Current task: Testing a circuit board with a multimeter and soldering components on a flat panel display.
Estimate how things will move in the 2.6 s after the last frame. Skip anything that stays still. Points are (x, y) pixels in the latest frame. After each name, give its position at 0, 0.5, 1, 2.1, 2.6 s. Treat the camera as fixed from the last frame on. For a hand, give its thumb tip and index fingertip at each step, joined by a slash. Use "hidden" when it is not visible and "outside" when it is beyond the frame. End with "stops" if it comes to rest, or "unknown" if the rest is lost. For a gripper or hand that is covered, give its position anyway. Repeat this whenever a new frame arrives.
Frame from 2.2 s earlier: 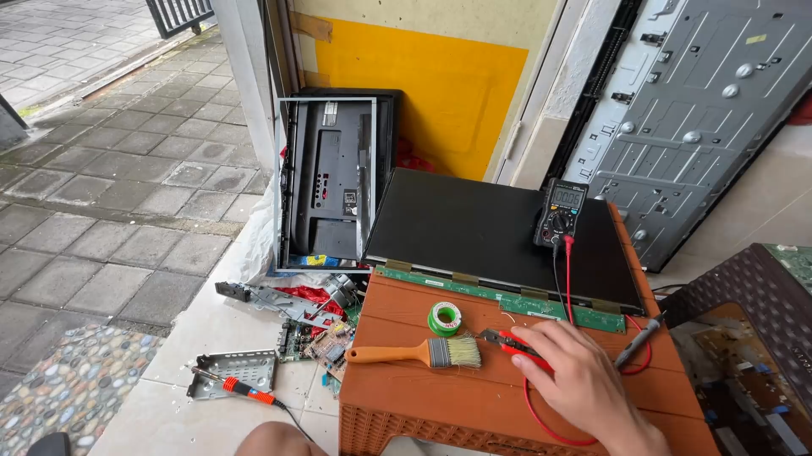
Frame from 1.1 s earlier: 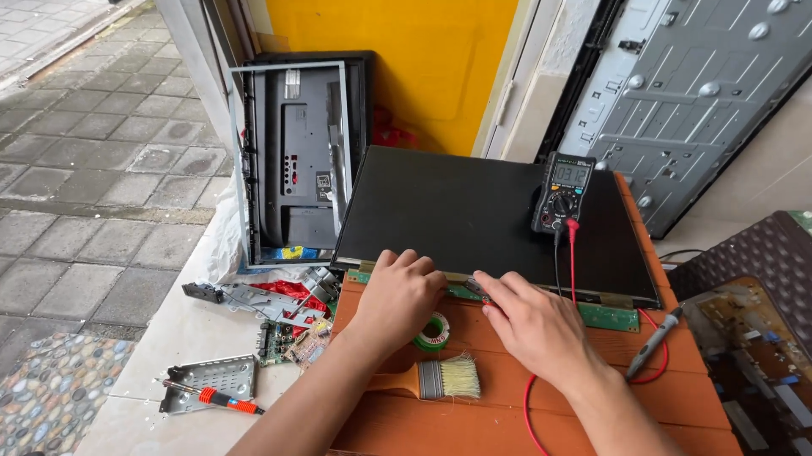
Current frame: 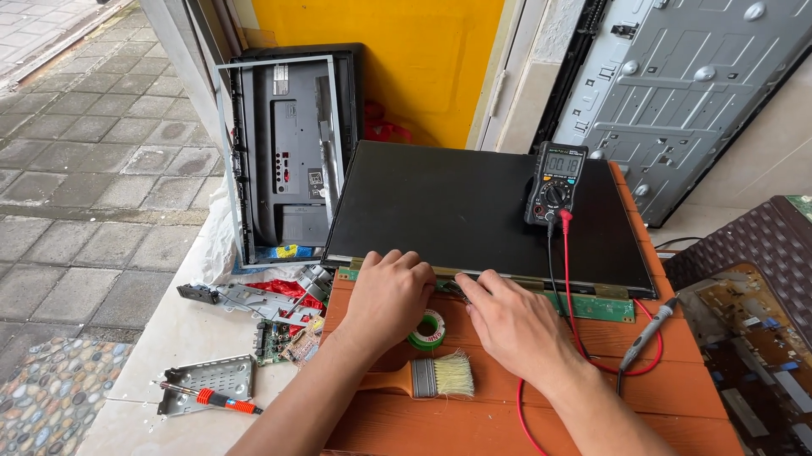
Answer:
red utility knife: (457, 289) (452, 288) (453, 289) (451, 287) (473, 274)
right hand: (472, 306)/(464, 274) (470, 306)/(462, 276) (469, 302)/(462, 275) (484, 304)/(462, 276) (485, 290)/(475, 261)

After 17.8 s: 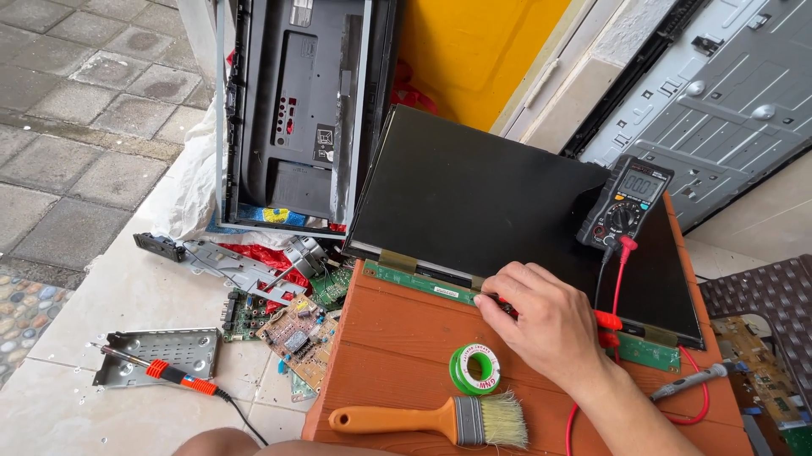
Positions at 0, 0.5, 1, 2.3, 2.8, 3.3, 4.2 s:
red utility knife: (507, 305) (521, 304) (546, 372) (570, 397) stops
orange-handled soldering iron: (165, 371) (165, 371) (165, 371) (133, 364) outside (348, 428) (590, 368)
green solder wire spool: (475, 369) (475, 369) (475, 369) (475, 369) (475, 369) (475, 369) (504, 384)
right hand: (483, 293)/(492, 299) (495, 291)/(499, 296) (516, 319)/(529, 324) (540, 277)/(540, 263) outside unknown

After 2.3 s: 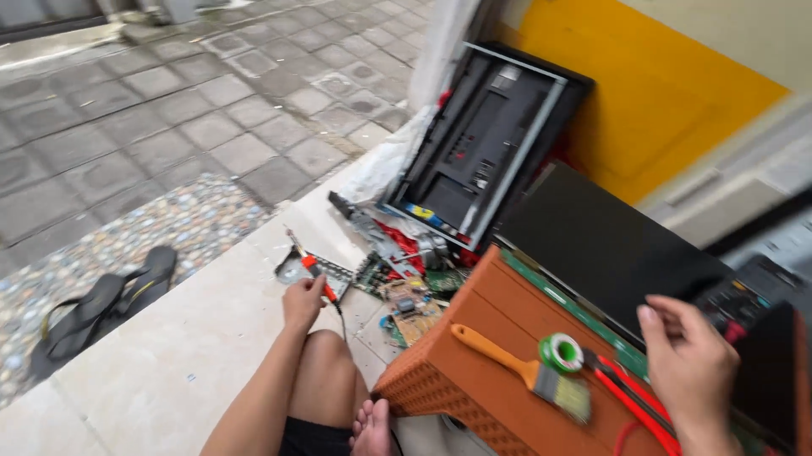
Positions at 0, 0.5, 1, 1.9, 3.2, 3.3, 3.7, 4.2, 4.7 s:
orange-handled soldering iron: (313, 269) (403, 317) (483, 328) (673, 354) (711, 350) (699, 365) (683, 376) (674, 374) (673, 373)
green solder wire spool: (561, 353) (561, 353) (561, 353) (599, 350) (542, 290) (542, 296) (540, 306) stops
left hand: (323, 275)/(324, 293) (406, 362)/(402, 359) outside (594, 374)/(603, 338) (564, 296)/(551, 295) (560, 298)/(545, 299) (552, 302)/(540, 303) stops
right hand: (647, 311)/(651, 303) outside unknown

